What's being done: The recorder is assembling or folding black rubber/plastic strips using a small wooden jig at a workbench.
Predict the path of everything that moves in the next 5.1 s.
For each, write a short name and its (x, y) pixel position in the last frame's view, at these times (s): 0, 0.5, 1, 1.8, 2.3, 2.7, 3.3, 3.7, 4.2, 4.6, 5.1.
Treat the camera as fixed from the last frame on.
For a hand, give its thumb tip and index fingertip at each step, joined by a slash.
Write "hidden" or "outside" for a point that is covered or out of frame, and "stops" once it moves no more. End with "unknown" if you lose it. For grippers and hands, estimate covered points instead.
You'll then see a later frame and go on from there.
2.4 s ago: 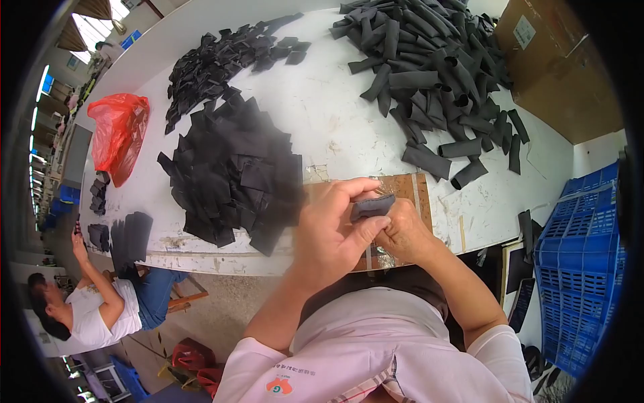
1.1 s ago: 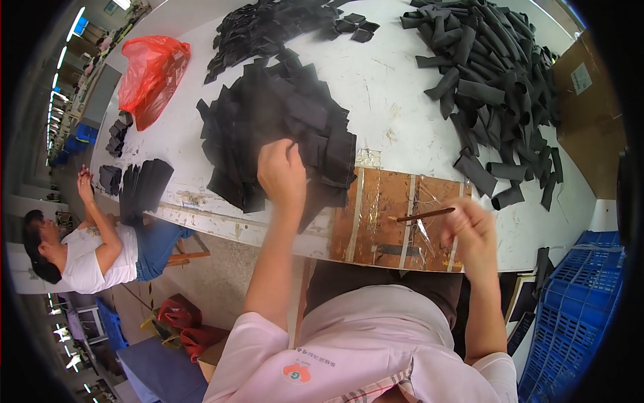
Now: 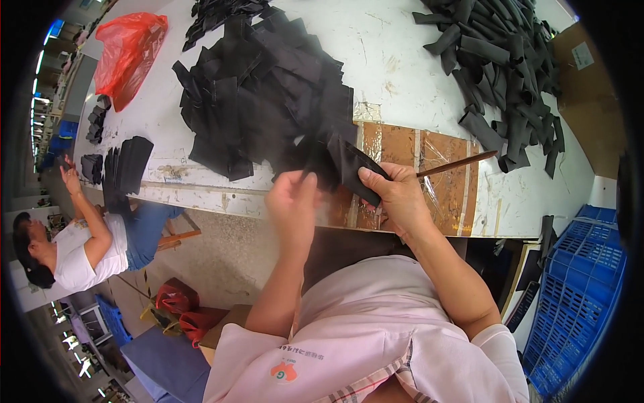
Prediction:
black fabric sleeve: (357, 169) (349, 184) (382, 163) (377, 168) (377, 169) (356, 200) (360, 178) (390, 187) (435, 223) (455, 209) (452, 166)
left hand: (313, 175)/(313, 176) (343, 169)/(338, 169) (338, 212)/(343, 193) (350, 203)/(355, 195) (349, 200)/(354, 190) (354, 199)/(355, 195) (361, 197)/(354, 185) (366, 196)/(364, 180) (431, 251)/(434, 215) (447, 202)/(439, 193) (417, 136)/(453, 120)
right hand: (361, 171)/(358, 179) (354, 193)/(358, 202) (383, 170)/(372, 185) (383, 170)/(368, 189) (380, 173)/(366, 188) (366, 189)/(357, 206) (386, 193)/(385, 186) (396, 195)/(394, 207) (449, 224)/(438, 220) (463, 204)/(463, 203) (471, 137)/(455, 164)

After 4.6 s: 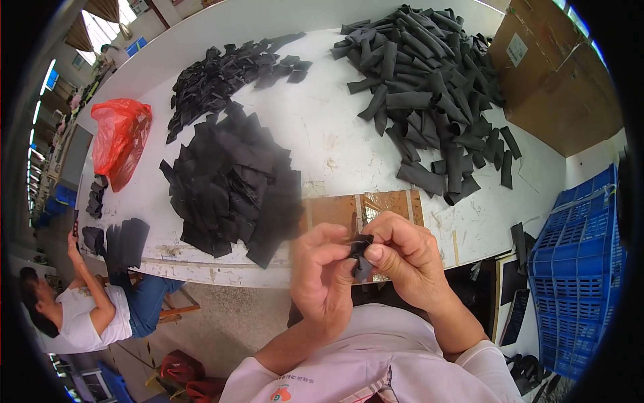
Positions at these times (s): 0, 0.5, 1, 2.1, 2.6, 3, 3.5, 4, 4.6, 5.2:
black fabric sleeve: (361, 256) (350, 225) (349, 226) (374, 244) (360, 223) (353, 222) (356, 225) (340, 226) (455, 65) hidden
left hand: (353, 252)/(343, 248) (316, 211)/(344, 191) (327, 212)/(344, 191) (355, 241)/(344, 204) (346, 223)/(346, 216) (346, 212)/(346, 205) (364, 226)/(360, 214) (315, 218)/(326, 212) (287, 216)/(265, 201) (274, 232)/(282, 220)
right hand: (367, 251)/(372, 250) (360, 199)/(359, 221) (359, 202)/(362, 222) (350, 207)/(356, 224) (365, 230)/(374, 217) (354, 240)/(366, 231) (353, 240)/(360, 231) (351, 242)/(362, 236) (434, 90)/(405, 121) (312, 225)/(300, 232)

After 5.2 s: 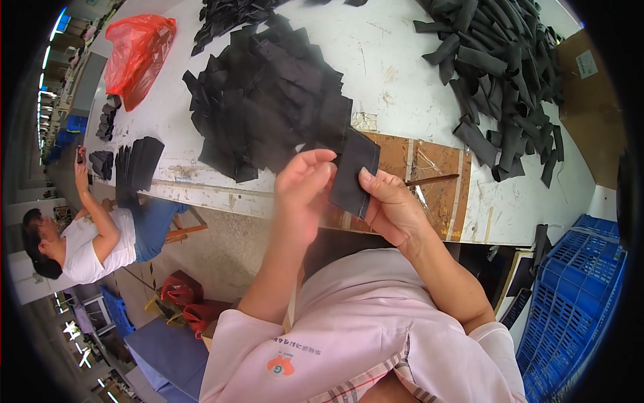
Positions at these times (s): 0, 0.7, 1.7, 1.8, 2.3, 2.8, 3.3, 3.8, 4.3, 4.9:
black fabric sleeve: (354, 171) (347, 187) (371, 198) (382, 209) (389, 279) (410, 220) (415, 182) (403, 180) (403, 187) (404, 180)
left hand: (322, 167)/(331, 153) (343, 197)/(341, 195) (352, 208)/(351, 192) (369, 223)/(365, 198) (371, 285)/(398, 227) (392, 204)/(380, 171) (391, 166)/(411, 143) (379, 166)/(399, 143) (402, 180)/(398, 156) (409, 175)/(410, 166)
right hand: (364, 165)/(347, 170) (356, 213)/(373, 194) (379, 212)/(376, 223) (395, 216)/(390, 227) (409, 267)/(398, 266) (424, 223)/(432, 219) (439, 166)/(435, 182) (419, 158)/(413, 181) (413, 163)/(409, 177) (402, 197)/(415, 187)

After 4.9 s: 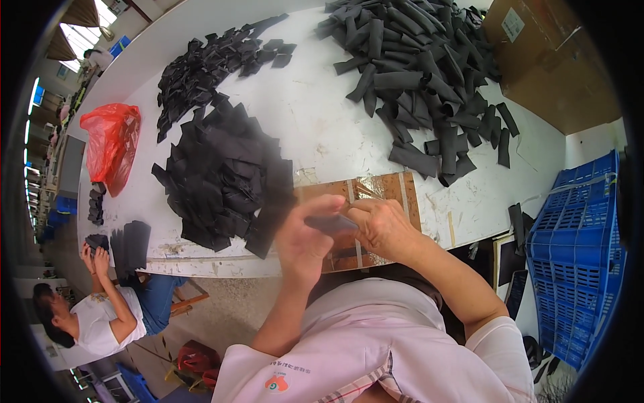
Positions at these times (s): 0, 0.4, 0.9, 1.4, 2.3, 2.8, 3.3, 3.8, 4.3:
black fabric sleeve: (331, 223) (352, 210) (329, 223) hidden hidden hidden hidden hidden hidden
black fabric sleeve: hidden hidden hidden hidden (327, 250) (325, 248) (333, 252) (355, 248) (351, 239)
left hand: (319, 221)/(324, 212) (366, 223)/(357, 215) (291, 219)/(308, 214) (271, 185)/(260, 180) (296, 257)/(301, 251) (324, 257)/(323, 254) (328, 254)/(324, 245) (347, 244)/(346, 233) (350, 250)/(348, 240)
right hand: (342, 235)/(353, 223) (345, 232)/(350, 225) (337, 237)/(353, 228) (410, 142)/(386, 164) (331, 251)/(328, 244) (330, 270)/(334, 254) (345, 250)/(345, 244) (364, 232)/(366, 237) (358, 247)/(362, 247)

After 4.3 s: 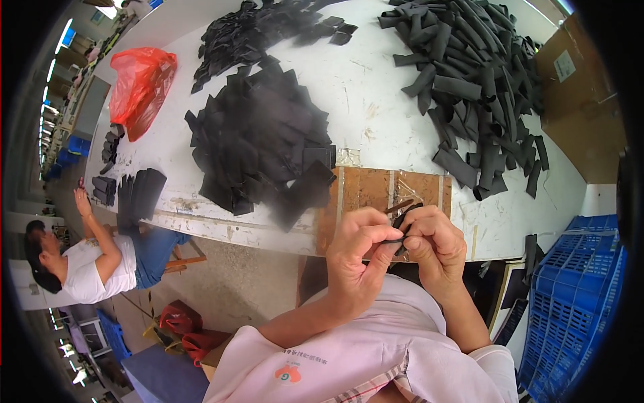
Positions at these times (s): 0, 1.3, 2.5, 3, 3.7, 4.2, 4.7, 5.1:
black fabric sleeve: (401, 228) (399, 212) (379, 203) (477, 176) hidden hidden hidden hidden
black fabric sleeve: hidden hidden hidden hidden (372, 241) (381, 235) (371, 224) (379, 211)
left hand: (396, 240)/(397, 228) (391, 205)/(382, 184) (353, 192)/(366, 191) (326, 183)/(321, 177) (353, 226)/(352, 219) (369, 241)/(367, 233) (369, 237)/(370, 231) (376, 248)/(372, 230)
right hand: (406, 237)/(410, 238) (395, 194)/(392, 203) (383, 222)/(399, 217) (439, 178)/(431, 187) (357, 248)/(364, 235) (389, 239)/(394, 236) (379, 244)/(388, 231) (385, 246)/(388, 243)

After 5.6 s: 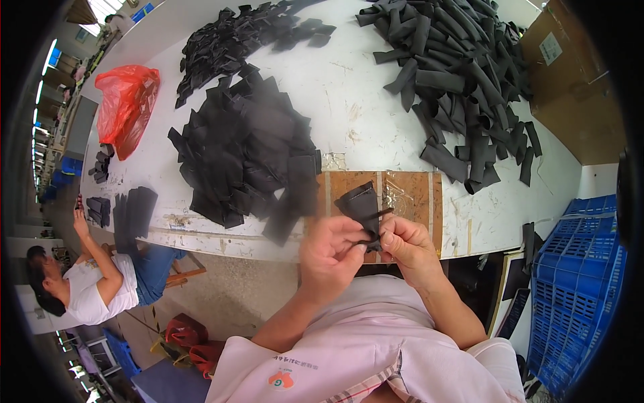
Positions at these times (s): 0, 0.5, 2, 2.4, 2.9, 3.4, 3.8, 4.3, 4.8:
black fabric sleeve: (363, 214) (375, 232) (364, 190) (412, 224) (366, 207) (386, 210) (372, 210) (383, 205) (389, 211)
left hand: (356, 244)/(348, 223) (377, 247)/(372, 216) (341, 180)/(354, 163) (380, 221)/(376, 181) (340, 198)/(360, 176) (367, 217)/(365, 210) (372, 214)/(369, 200) (400, 212)/(400, 207) (396, 218)/(396, 205)
right hand: (382, 235)/(385, 248) (394, 238)/(394, 240) (379, 178)/(383, 202) (385, 178)/(388, 200) (375, 180)/(379, 203) (379, 224)/(397, 210) (378, 229)/(391, 217) (376, 224)/(380, 214) (379, 224)/(383, 214)

